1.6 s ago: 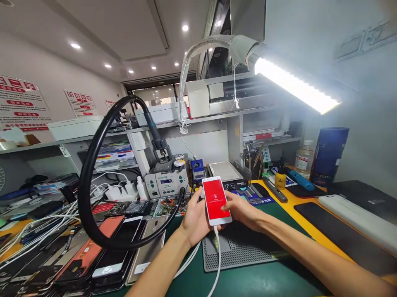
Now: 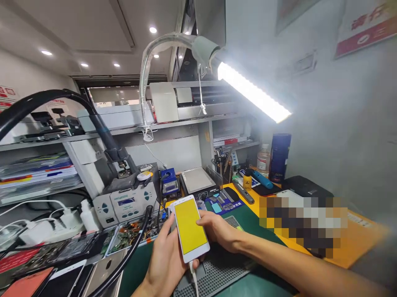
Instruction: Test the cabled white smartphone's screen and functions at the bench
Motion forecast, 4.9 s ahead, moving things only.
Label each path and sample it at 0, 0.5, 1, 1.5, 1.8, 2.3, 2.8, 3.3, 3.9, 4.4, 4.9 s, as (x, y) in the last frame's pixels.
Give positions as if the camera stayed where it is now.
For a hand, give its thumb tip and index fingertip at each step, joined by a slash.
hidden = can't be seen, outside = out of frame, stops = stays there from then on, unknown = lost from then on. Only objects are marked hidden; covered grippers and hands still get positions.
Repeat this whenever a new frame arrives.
right hand: (198, 224)/(185, 219) (198, 226)/(186, 221) (198, 226)/(186, 220) (197, 226)/(187, 221) (198, 225)/(187, 220) (196, 223)/(187, 220) (195, 224)/(185, 220) (193, 232)/(185, 224) (187, 242)/(186, 225) (196, 228)/(187, 221) (196, 225)/(189, 222)

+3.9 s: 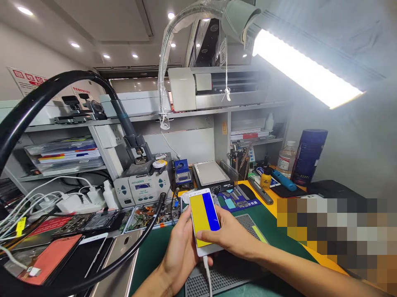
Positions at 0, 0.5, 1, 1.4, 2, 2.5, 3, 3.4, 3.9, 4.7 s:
right hand: (200, 234)/(198, 217) (210, 222)/(200, 213) (210, 218)/(202, 214) (210, 219)/(201, 214) (209, 218)/(201, 212) (209, 219)/(203, 217) (210, 217)/(201, 214) (210, 220)/(199, 212) (210, 217)/(200, 211) (209, 227)/(203, 219)

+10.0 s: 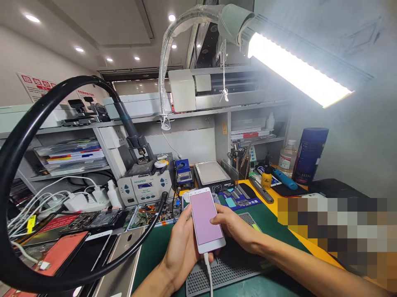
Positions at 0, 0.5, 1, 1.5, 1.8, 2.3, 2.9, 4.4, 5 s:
right hand: (212, 222)/(205, 215) (213, 222)/(204, 214) (213, 223)/(204, 215) (210, 221)/(202, 214) (203, 225)/(201, 219) (212, 222)/(202, 214) (208, 221)/(202, 216) (211, 220)/(200, 211) (211, 219)/(201, 214)

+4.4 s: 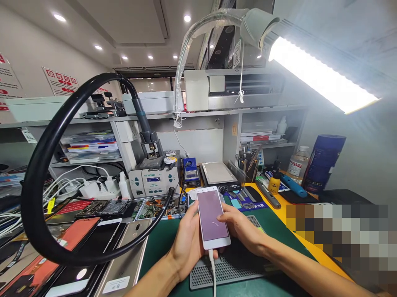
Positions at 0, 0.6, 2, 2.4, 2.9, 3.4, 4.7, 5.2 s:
right hand: (217, 218)/(207, 209) (218, 217)/(208, 211) (218, 223)/(209, 214) (218, 216)/(210, 214) (215, 205)/(211, 215) (217, 202)/(207, 214) (217, 206)/(209, 214) (216, 207)/(209, 213)

